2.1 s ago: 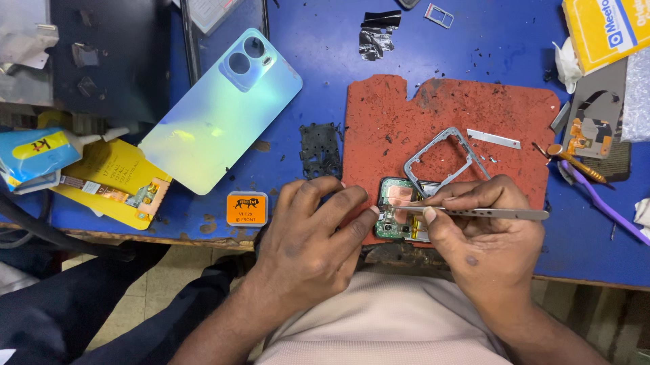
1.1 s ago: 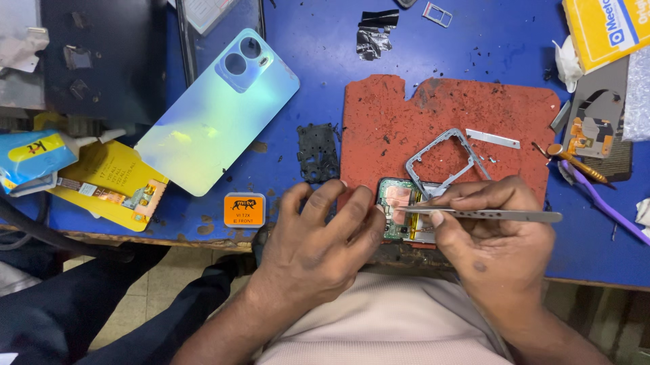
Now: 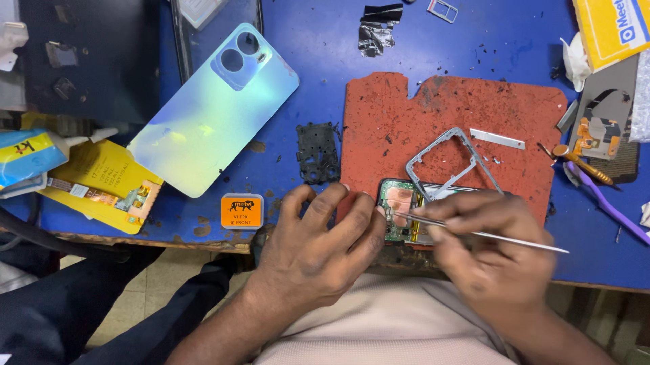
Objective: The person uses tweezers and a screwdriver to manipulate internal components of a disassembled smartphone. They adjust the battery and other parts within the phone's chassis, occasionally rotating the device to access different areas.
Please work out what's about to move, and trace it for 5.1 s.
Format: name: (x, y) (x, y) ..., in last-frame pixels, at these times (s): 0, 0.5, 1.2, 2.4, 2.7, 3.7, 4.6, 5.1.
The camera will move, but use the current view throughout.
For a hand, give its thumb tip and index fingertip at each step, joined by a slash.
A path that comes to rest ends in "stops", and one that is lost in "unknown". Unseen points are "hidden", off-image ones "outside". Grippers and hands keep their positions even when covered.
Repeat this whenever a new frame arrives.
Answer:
metal tweezers: (479, 233) (417, 276) (434, 277) (534, 261) (503, 280) (526, 254) (494, 232) (505, 242)
grey-blue phone frame: (459, 180) (459, 180) (459, 180) (459, 180) (459, 180) (476, 222) (465, 218) (460, 216)
black motherboard cover plate: (318, 153) (318, 153) (318, 153) (318, 153) (318, 153) (318, 153) (318, 160) (353, 206)
left hand: (367, 246)/(375, 216) (366, 247)/(372, 217) (358, 246)/(369, 216) (359, 244)/(375, 221) (355, 248)/(375, 222) (320, 205)/(318, 135) (325, 195)/(326, 116) (366, 235)/(363, 175)
right hand: (438, 231)/(460, 222) (413, 250)/(393, 212) (423, 251)/(403, 219) (502, 209)/(488, 189) (476, 234)/(462, 209) (488, 228)/(493, 184) (456, 250)/(494, 178) (462, 253)/(501, 179)

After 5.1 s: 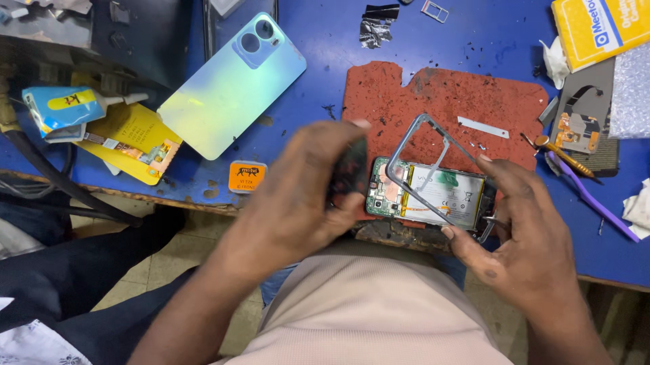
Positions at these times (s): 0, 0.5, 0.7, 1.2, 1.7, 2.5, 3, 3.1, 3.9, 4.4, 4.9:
metal tweezers: (492, 219) (503, 228) (501, 229) (500, 233) (489, 233) (479, 219) (468, 219) (459, 222) (419, 210) (424, 213) (415, 231)
grey-blue phone frame: (445, 179) (447, 183) (445, 183) (445, 183) (444, 191) (437, 190) (432, 188) (431, 187) (420, 192) (422, 201) (416, 209)
black motherboard cover plate: (350, 170) (403, 185) (403, 185) (391, 187) (395, 186) (393, 187) (392, 186) (394, 185) (390, 191) (391, 196) (393, 204)
left hand: (362, 197)/(358, 124) (397, 218)/(397, 144) (397, 217)/(400, 144) (392, 221)/(384, 134) (379, 223)/(377, 136) (377, 219)/(387, 144) (375, 219)/(389, 144) (377, 217)/(390, 143) (368, 218)/(392, 145) (375, 228)/(389, 162) (384, 229)/(391, 175)
right hand: (453, 232)/(487, 160) (452, 234)/(490, 163) (452, 235)/(488, 163) (453, 236)/(490, 164) (456, 239)/(471, 170) (457, 237)/(466, 166) (442, 240)/(456, 168) (429, 239)/(443, 172) (406, 231)/(417, 162) (405, 235)/(415, 163) (411, 234)/(418, 176)

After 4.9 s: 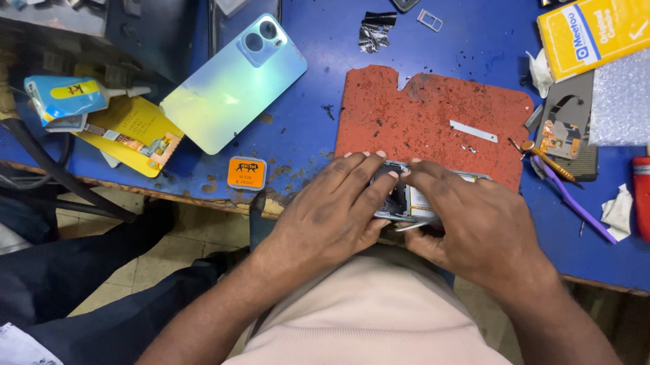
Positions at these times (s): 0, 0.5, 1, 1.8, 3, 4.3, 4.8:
opened Vivo smartphone: (416, 199) (434, 184) (458, 184) (471, 210) (471, 181) (441, 177) (390, 162)
metal tweezers: (412, 226) (473, 255) (510, 266) (597, 291) hidden (555, 261) (510, 255)
grey-blue phone frame: (416, 201) (428, 193) (459, 181) (477, 211) (469, 183) (443, 174) (394, 157)
black motherboard cover plate: (394, 198) (408, 184) hidden hidden hidden hidden hidden
left hand: (382, 224)/(391, 171) (382, 187)/(393, 156) (421, 185)/(427, 170) (439, 212)/(449, 200) (439, 221)/(443, 219) (421, 187)/(412, 157) (377, 167)/(376, 153)
right hand: (408, 231)/(416, 173) (434, 204)/(456, 197) (476, 202)/(514, 187) (485, 220)/(528, 200) (486, 172)/(496, 159) (468, 202)/(494, 194) (455, 205)/(478, 192)

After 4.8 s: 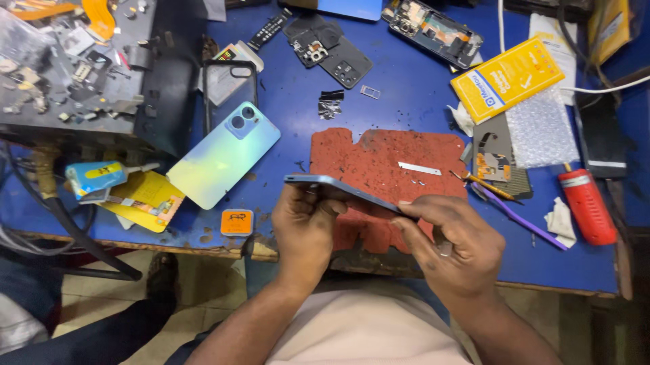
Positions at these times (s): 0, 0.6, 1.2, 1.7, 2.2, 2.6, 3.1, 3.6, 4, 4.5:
opened Vivo smartphone: (345, 194) (335, 190) (340, 186) (368, 200) (391, 228) (386, 231) (377, 231) (377, 219) (342, 199) (338, 198)
metal tweezers: (445, 252) (454, 248) (448, 239) (470, 261) (495, 262) (485, 253) (465, 275) (457, 259) (431, 249) (430, 243)
grey-blue phone frame: (345, 189) (335, 187) (340, 182) (367, 204) (396, 233) (388, 235) (377, 232) (377, 218) (342, 195) (338, 193)
left hand: (338, 200)/(333, 188) (322, 191)/(306, 179) (332, 191)/(318, 177) (330, 202)/(306, 152) (373, 237)/(395, 222) (364, 234)/(387, 222) (368, 235)/(394, 221) (369, 220)/(376, 208) (327, 205)/(325, 193) (302, 199)/(300, 186)
right hand: (397, 219)/(408, 205) (402, 217)/(417, 204) (393, 213)/(422, 196) (443, 196)/(454, 200) (425, 221)/(436, 216) (407, 226)/(426, 219) (395, 238)/(406, 222) (394, 230)/(413, 195) (381, 219)/(390, 206) (393, 216)/(398, 200)

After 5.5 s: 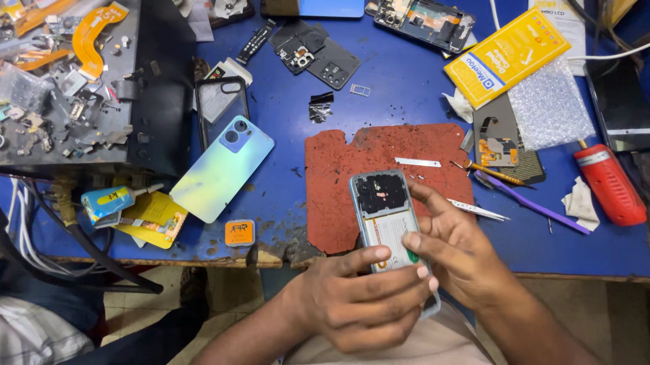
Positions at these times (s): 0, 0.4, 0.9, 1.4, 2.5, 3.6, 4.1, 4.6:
opened Vivo smartphone: (392, 238) (386, 232) (365, 223) (350, 210) (364, 201) stops
grey-blue phone frame: (392, 238) (386, 232) (365, 223) (350, 210) (364, 201) stops
black motherboard cover plate: (381, 193) (379, 191) (350, 193) (338, 192) hidden hidden hidden hidden
left hand: (401, 303)/(408, 308) (351, 226)/(352, 194) (356, 217)/(358, 199) (364, 221)/(353, 198) (381, 232)/(336, 153) (382, 232)/(339, 155) stops
right hand: (413, 235)/(402, 180) (400, 236)/(413, 167) (367, 254)/(385, 194) (361, 250)/(357, 198) (383, 238)/(375, 196) (378, 240)/(373, 195) stops

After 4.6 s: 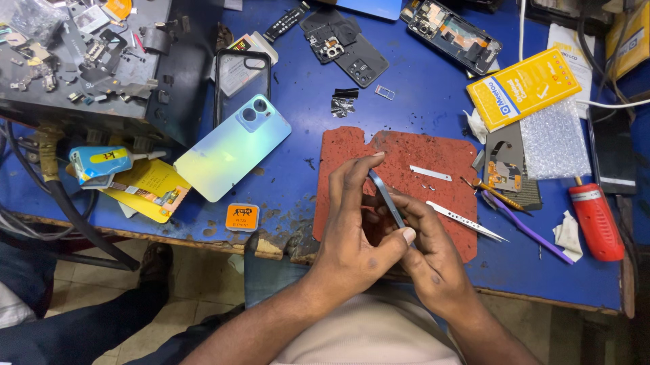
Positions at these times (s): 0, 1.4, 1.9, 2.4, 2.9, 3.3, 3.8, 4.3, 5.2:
opened Vivo smartphone: (389, 201) (402, 218) (393, 209) (396, 213) (398, 213) (391, 221) stops
metal tweezers: (465, 221) (465, 221) (465, 221) (465, 221) (465, 221) (465, 221) (465, 221) (465, 221) (509, 177)
grey-blue phone frame: (389, 201) (402, 218) (393, 209) (396, 213) (398, 213) (391, 221) stops
small orange screwdriver: (500, 196) (500, 196) (500, 196) (500, 196) (500, 196) (500, 196) (500, 196) (504, 201) (510, 209)
left hand: (404, 233)/(378, 154) (393, 214)/(360, 145) (370, 188)/(368, 173) (365, 191)/(363, 185) (351, 190)/(359, 183) (300, 189)/(307, 183) (371, 251)/(375, 186) (369, 252)/(374, 181) (369, 250)/(378, 181)
right hand: (396, 241)/(391, 197) (426, 240)/(401, 194) (428, 236)/(401, 207) (419, 235)/(418, 213) (424, 234)/(428, 215) (414, 241)/(403, 227) (444, 233)/(441, 223) (522, 200)/(529, 191) (511, 210)/(519, 202)

